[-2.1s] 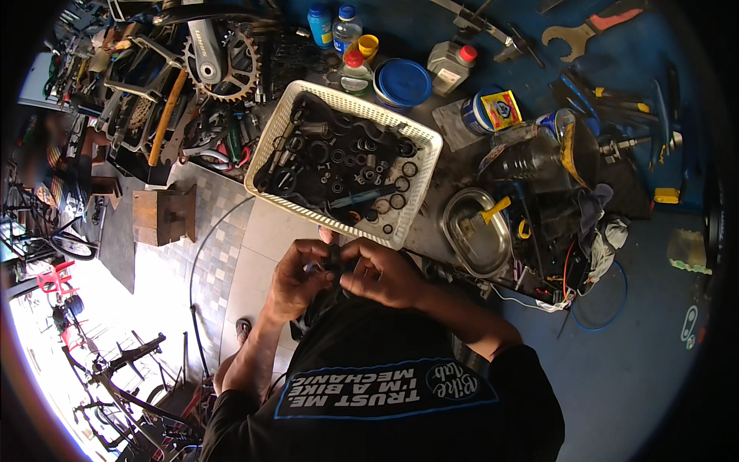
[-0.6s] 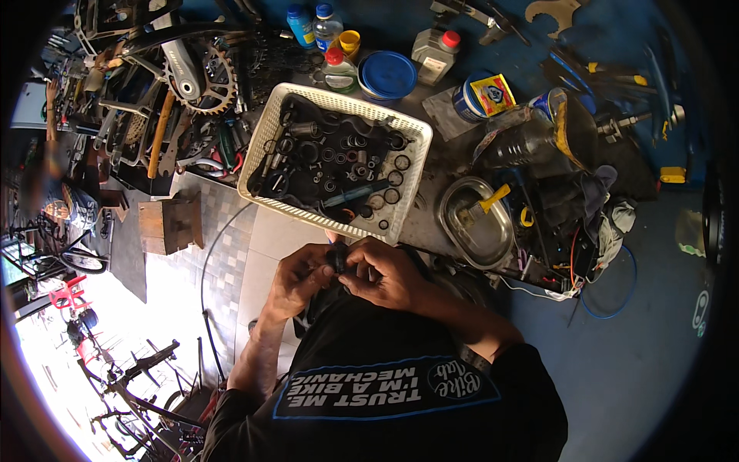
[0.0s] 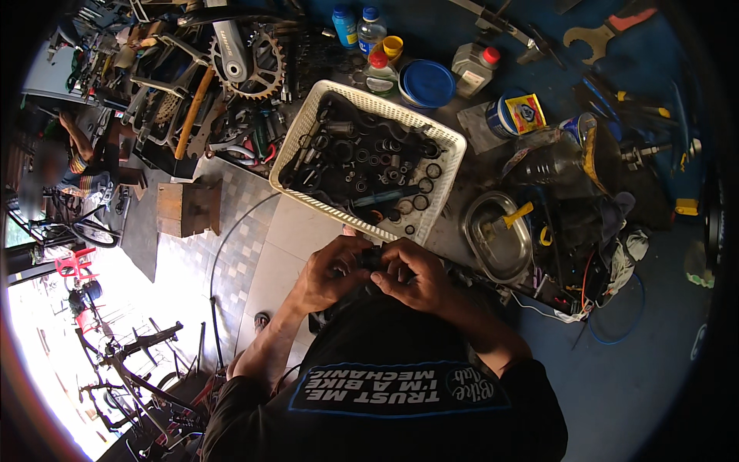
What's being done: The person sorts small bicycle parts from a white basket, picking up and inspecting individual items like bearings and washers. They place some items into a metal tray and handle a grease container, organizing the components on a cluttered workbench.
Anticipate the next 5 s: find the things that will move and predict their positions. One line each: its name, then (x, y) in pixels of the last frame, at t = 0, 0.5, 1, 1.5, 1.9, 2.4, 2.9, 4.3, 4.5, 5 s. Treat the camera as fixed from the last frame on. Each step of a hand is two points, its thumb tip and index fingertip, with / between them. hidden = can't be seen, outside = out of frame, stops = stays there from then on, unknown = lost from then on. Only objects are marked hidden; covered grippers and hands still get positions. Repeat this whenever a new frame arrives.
small black cylindrical bike part: (368, 259) (340, 216) hidden hidden hidden hidden hidden hidden hidden hidden
blue grease syringe: (379, 198) (379, 198) (379, 198) (379, 198) (417, 214) (475, 201) (436, 70) (423, 67) stops
bunch of grey-purple rags: (600, 219) (600, 219) (600, 219) (600, 219) (600, 219) (600, 219) (600, 219) (600, 219) (607, 214) (632, 220)
left hand: (364, 271)/(365, 247) (342, 229)/(336, 205) (339, 193)/(335, 173) (380, 195)/(380, 185) (385, 206)/(394, 192) (408, 188)/(409, 157) (378, 201)/(375, 183) (392, 201)/(376, 190) (397, 202)/(379, 191) (386, 202)/(366, 193)
right hand: (374, 279)/(383, 263) (395, 257)/(405, 239) (415, 245)/(423, 230) (438, 223)/(445, 210) (432, 221)/(437, 198) (467, 226)/(479, 216) (439, 90)/(451, 82) (560, 223)/(578, 218) (569, 216)/(593, 207) (637, 223)/(654, 228)

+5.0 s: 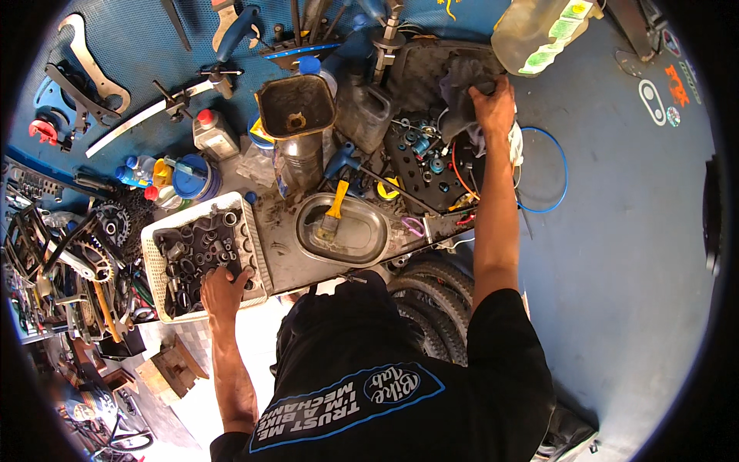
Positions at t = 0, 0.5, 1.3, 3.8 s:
bunch of grey-purple rags: (466, 92) (445, 103) (446, 104) (452, 113)
left hand: (246, 276)/(228, 281) (248, 274)/(234, 275) (243, 273)/(231, 275) (296, 279)/(298, 273)
right hand: (472, 89)/(494, 75) (434, 120)/(451, 97) (428, 138)/(442, 109) (414, 225)/(420, 216)

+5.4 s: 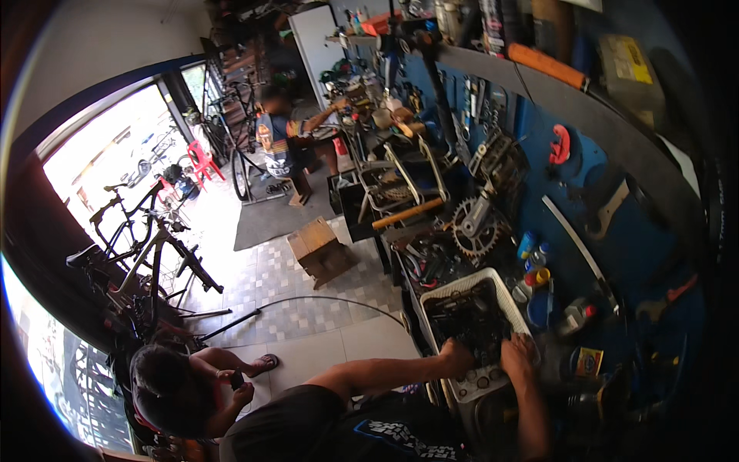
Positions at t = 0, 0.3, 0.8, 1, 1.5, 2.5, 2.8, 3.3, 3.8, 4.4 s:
dark cloth holding small bike parts: (471, 327) (470, 319) (485, 313) (484, 312) (482, 313) (477, 319) (474, 312) (471, 305) (471, 305) (473, 313)
left hand: (457, 369)/(458, 363) (449, 361)/(447, 360) (451, 317)/(445, 308) (444, 307)/(439, 301) (435, 312)/(431, 307) (450, 367)/(443, 361) (455, 364)/(452, 361) (460, 344)/(474, 333) (468, 337)/(480, 323) (452, 366)/(465, 353)
right hand: (506, 354)/(506, 349) (502, 352)/(501, 346) (503, 345)/(503, 340) (509, 334)/(508, 327) (512, 301)/(510, 300) (514, 340)/(511, 338) (495, 338)/(492, 324) (496, 334)/(492, 316) (496, 362)/(491, 349) (508, 346)/(514, 338)

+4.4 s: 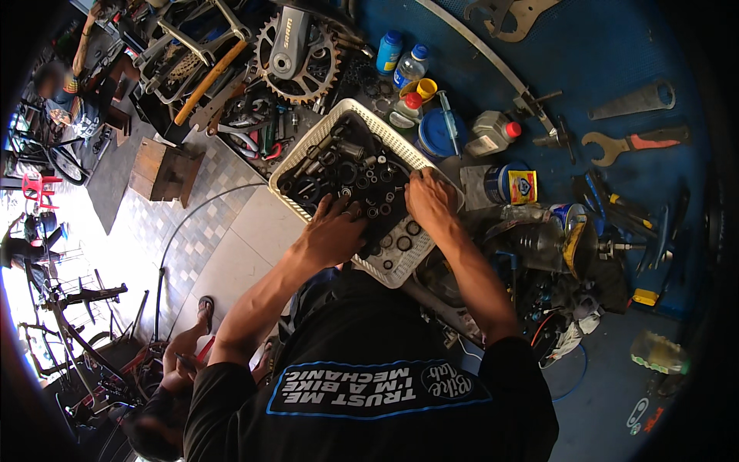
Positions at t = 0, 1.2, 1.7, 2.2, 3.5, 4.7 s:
left hand: (360, 243)/(366, 220) (368, 223)/(368, 197) (293, 185)/(289, 181) (295, 180)/(291, 180) (334, 225)/(330, 215) (302, 213)/(293, 199)
right hand: (412, 188)/(416, 175) (381, 156)/(377, 140) (361, 134)/(358, 119) (369, 125)/(365, 106) (404, 144)/(408, 133) (383, 177)/(377, 165)

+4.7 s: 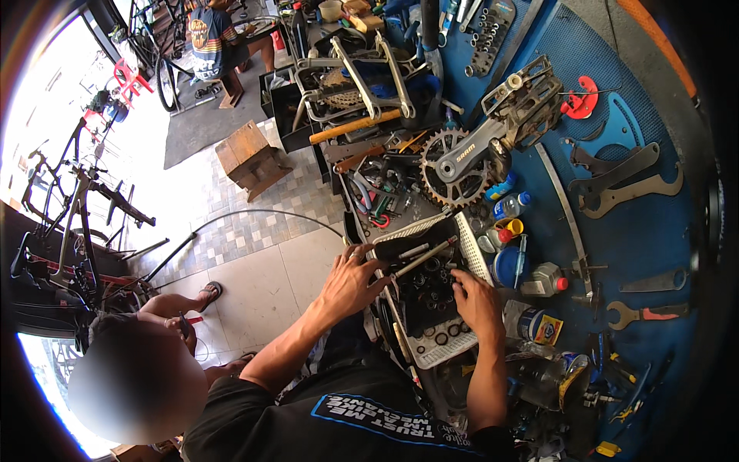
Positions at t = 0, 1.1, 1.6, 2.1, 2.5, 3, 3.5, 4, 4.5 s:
green-handled pliers: hidden hidden hidden hidden (390, 195) (390, 195) (392, 197) (406, 204) (399, 205)
left hand: (385, 280)/(382, 265) (292, 153)/(290, 152) (292, 158)/(293, 152) (292, 165)/(292, 158) (329, 184)/(353, 166) (372, 170)/(385, 170) (387, 150)/(400, 155) (387, 144)/(398, 149) (385, 144)/(399, 149)
right hand: (457, 283)/(455, 271) (325, 163)/(330, 154) (322, 176)/(327, 169) (310, 191)/(318, 183) (312, 215)/(322, 211) (310, 235)/(321, 233) (376, 213)/(393, 217) (405, 225)/(414, 232) (392, 218)/(403, 229)

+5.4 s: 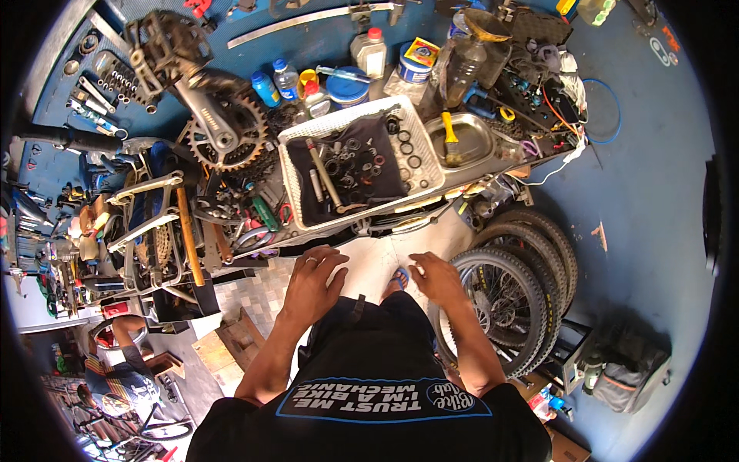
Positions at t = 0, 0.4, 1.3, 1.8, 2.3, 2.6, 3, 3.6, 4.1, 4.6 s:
left hand: (342, 272)/(343, 260) (384, 254)/(384, 241) (328, 189)/(322, 182) (314, 184)/(307, 177) (309, 196)/(301, 188) (302, 203)/(294, 195) (305, 210)/(297, 205) (316, 210)/(304, 201) (325, 199)/(313, 193) (316, 221)/(303, 211)
right hand: (413, 269)/(413, 258) (459, 236)/(458, 225) (442, 166)/(435, 156) (466, 146)/(457, 137) (439, 151)/(430, 143) (402, 165)/(391, 158) (366, 204)/(350, 194) (366, 200)/(351, 188) (345, 178)/(333, 171) (384, 174)/(382, 162)

